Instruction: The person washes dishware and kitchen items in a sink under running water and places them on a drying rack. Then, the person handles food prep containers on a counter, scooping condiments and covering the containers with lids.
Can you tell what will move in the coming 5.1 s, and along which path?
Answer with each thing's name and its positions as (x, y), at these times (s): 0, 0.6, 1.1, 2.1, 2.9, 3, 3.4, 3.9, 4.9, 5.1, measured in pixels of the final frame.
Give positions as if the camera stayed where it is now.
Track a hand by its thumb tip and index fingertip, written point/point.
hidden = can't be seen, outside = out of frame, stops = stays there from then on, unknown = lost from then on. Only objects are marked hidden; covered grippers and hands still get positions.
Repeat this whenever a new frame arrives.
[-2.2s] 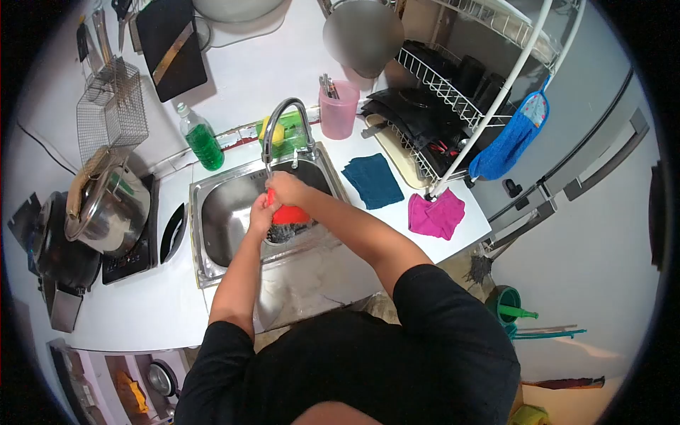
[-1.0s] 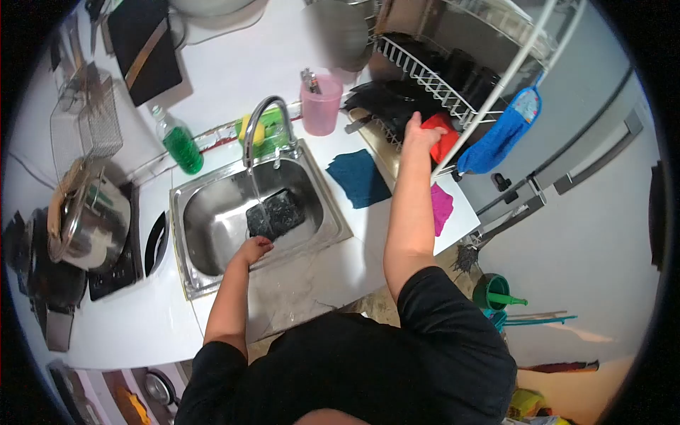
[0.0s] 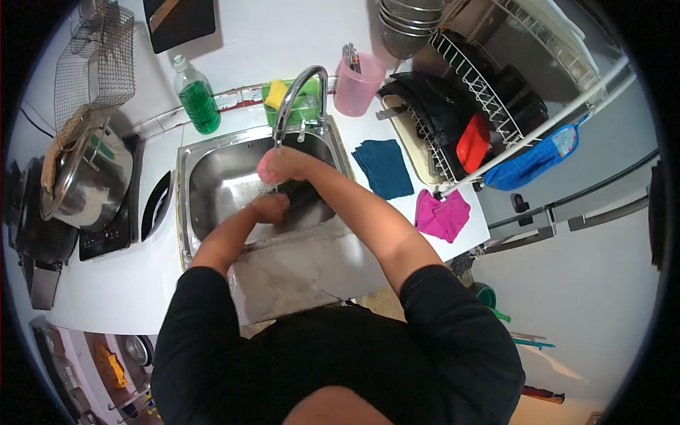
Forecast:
black rectangular tray: (300, 199) (273, 210) (266, 194) (279, 190) (405, 118) (460, 89) (478, 44) (469, 61) stops
black boat-shaped dish: (156, 205) (156, 205) (156, 205) (156, 205) (156, 205) (156, 205) (156, 205) (160, 195) (270, 178) (260, 172)
left hand: (279, 215)/(280, 207) (238, 173)/(247, 173) (239, 189)/(256, 188) (230, 174)/(252, 167) (254, 176)/(262, 185) (246, 181)/(248, 189) (182, 217)/(180, 215) (176, 222)/(147, 199) (252, 165)/(274, 167) (238, 166)/(263, 159)
right hand: (268, 167)/(266, 165) (237, 186)/(238, 174) (265, 167)/(276, 146) (255, 199)/(253, 170) (440, 109)/(438, 109) (503, 96)/(496, 97) (512, 49)/(501, 55) (438, 56)/(439, 56) (260, 149)/(252, 152) (257, 160)/(249, 162)

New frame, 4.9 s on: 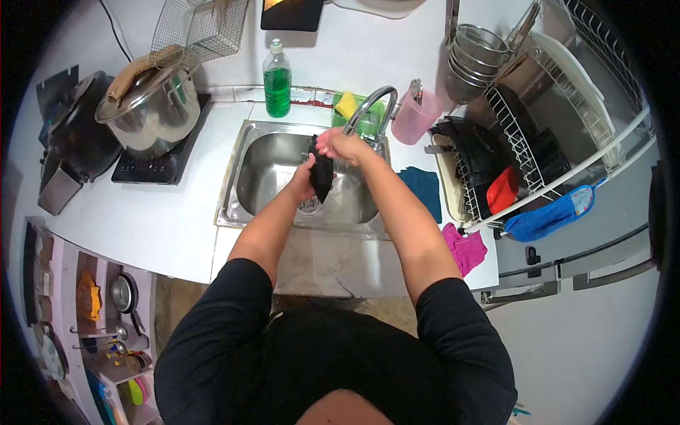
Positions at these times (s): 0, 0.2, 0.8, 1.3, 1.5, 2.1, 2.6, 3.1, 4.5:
black boat-shaped dish: (321, 172) (313, 165) (324, 143) (320, 183) (311, 189) (325, 181) (320, 171) (336, 179) (524, 106)
left hand: (313, 153)/(330, 161) (298, 151)/(322, 153) (309, 140)/(335, 151) (311, 156)/(329, 169) (314, 161)/(320, 166) (304, 156)/(332, 165) (304, 160)/(328, 165) (350, 173)/(339, 163) (298, 206)/(294, 195)
right hand: (326, 140)/(318, 140) (321, 148)/(314, 148) (321, 161)/(332, 154) (315, 179)/(323, 164) (319, 155)/(316, 159) (327, 145)/(322, 146) (314, 178)/(322, 181) (349, 142)/(350, 144) (534, 104)/(535, 104)

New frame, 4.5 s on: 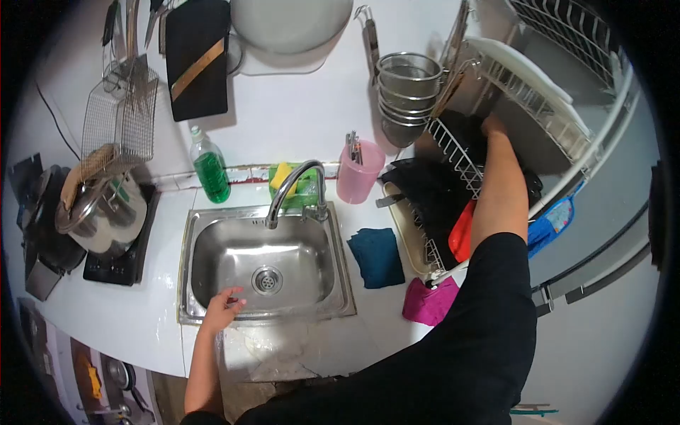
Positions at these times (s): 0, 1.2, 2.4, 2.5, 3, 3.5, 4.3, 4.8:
white tub with pale yellow residue: hidden hidden hidden hidden hidden hidden (58, 306) (48, 317)
left hand: (245, 303)/(240, 291) (220, 294)/(220, 286) outside unknown
right hand: (487, 119)/(488, 119) (287, 268)/(286, 266) (118, 397)/(117, 393) (110, 421)/(110, 418) (83, 403)/(81, 401) unknown

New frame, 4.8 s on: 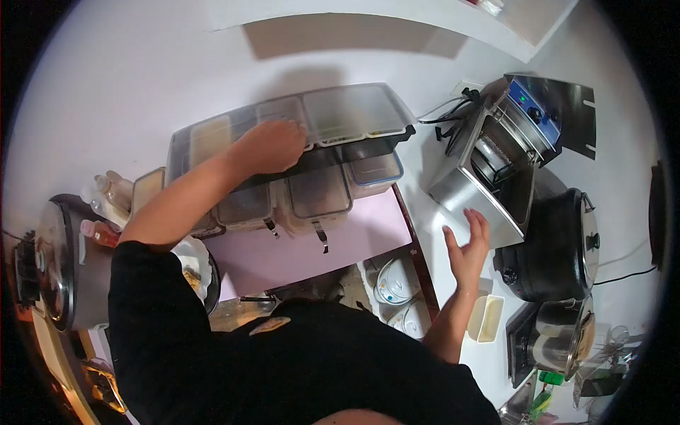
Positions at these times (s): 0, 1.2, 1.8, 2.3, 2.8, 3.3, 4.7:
long clear condiment caddy lid: (292, 119) (264, 136) (268, 132) (263, 103) (245, 108) (244, 115) (255, 85)
metal spoon with dark sauce: hidden hidden hidden hidden (281, 144) (250, 165) (275, 135)
paper-lined basket of fried food: (191, 271) (191, 271) (191, 271) (191, 271) (191, 271) (184, 268) (179, 278)
left hand: (297, 145)/(297, 128) (181, 182)/(175, 156) (214, 182)/(219, 165) (193, 127)/(204, 115) (161, 139)/(172, 125) (165, 152)/(170, 132) (166, 108)/(174, 96)
right hand: (450, 229)/(468, 212) (376, 110)/(378, 104) (316, 154)/(320, 150) (301, 140)/(315, 134) (295, 134)/(299, 122) (160, 327)/(151, 315) (290, 133)/(300, 124)

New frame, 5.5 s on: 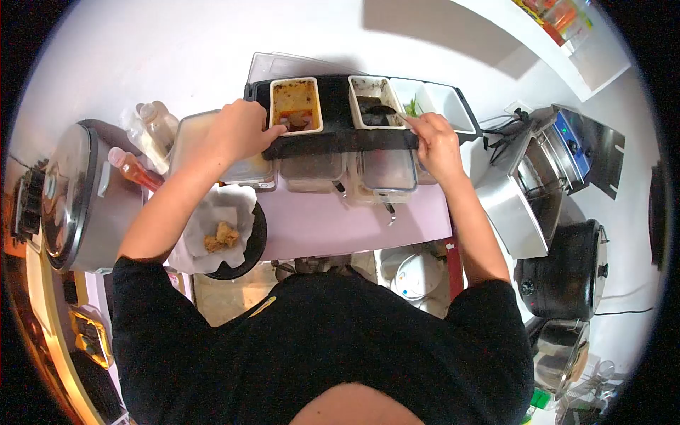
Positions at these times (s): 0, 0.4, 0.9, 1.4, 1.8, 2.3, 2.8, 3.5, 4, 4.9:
white tub with pale yellow residue: (504, 319) (504, 319) (504, 319) (504, 319) (504, 319) (504, 319) (504, 319) (505, 329) outside hidden
metal spoon with dark sauce: (391, 113) (395, 104) (395, 107) (389, 115) (405, 105) (530, 200) (521, 362) hidden hidden hidden
metal spoon with orange sauce: (293, 121) (280, 114) (290, 109) (278, 113) (274, 107) (422, 101) (514, 324) hidden hidden hidden
left hand: (281, 129)/(253, 134) (270, 113)/(253, 118) (276, 134)/(263, 135) (263, 142)/(252, 144) (258, 114)/(255, 125) (405, 151)/(401, 155) (512, 346)/(504, 345) (438, 332)/(434, 329) (410, 340)/(408, 338) (289, 382)/(283, 380)
right hand: (422, 133)/(411, 122) (421, 135)/(411, 119) (416, 134)/(415, 126) (409, 137)/(409, 127) (417, 113)/(412, 115) (517, 217)/(509, 213) (519, 363)/(517, 361) (498, 338)/(515, 334) outside (516, 405)/(516, 408)

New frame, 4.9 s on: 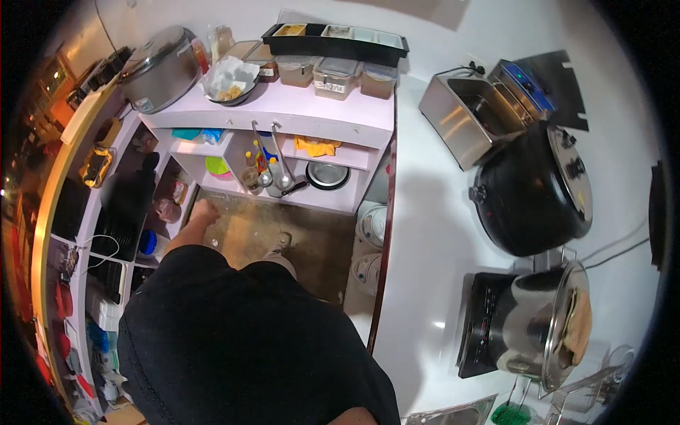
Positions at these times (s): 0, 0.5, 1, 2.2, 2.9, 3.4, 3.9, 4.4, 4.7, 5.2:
long clear condiment caddy lid: (308, 19) (308, 19) (300, 17) (335, 19) (335, 13) (327, 7) outside (328, 1) (325, 1) (322, 1)
paper-lined basket of fried food: (231, 81) (232, 85) (226, 99) stops
white tub of green vegetables: (364, 35) (364, 35) (364, 35) (364, 35) (360, 35) (368, 36) (387, 28) (359, 34) (359, 34) hidden
white tub with boiled egg: (389, 40) (389, 40) (389, 40) (389, 40) (389, 40) (389, 40) (389, 40) (387, 40) (377, 24) (357, 27)
left hand: (215, 217)/(211, 216) (220, 98)/(228, 103) (197, 102)/(203, 111) (281, 15)/(278, 11) (279, 5)/(282, 2) outside outside stops
right hand: (477, 413)/(477, 420) (359, 128)/(361, 124) (311, 17)/(312, 16) (296, 20)/(298, 18) (371, 21)/(378, 24) (376, 35)/(382, 36) (397, 29)/(402, 34) (377, 40)/(389, 46) (373, 25)/(382, 27) (369, 15)/(379, 23)

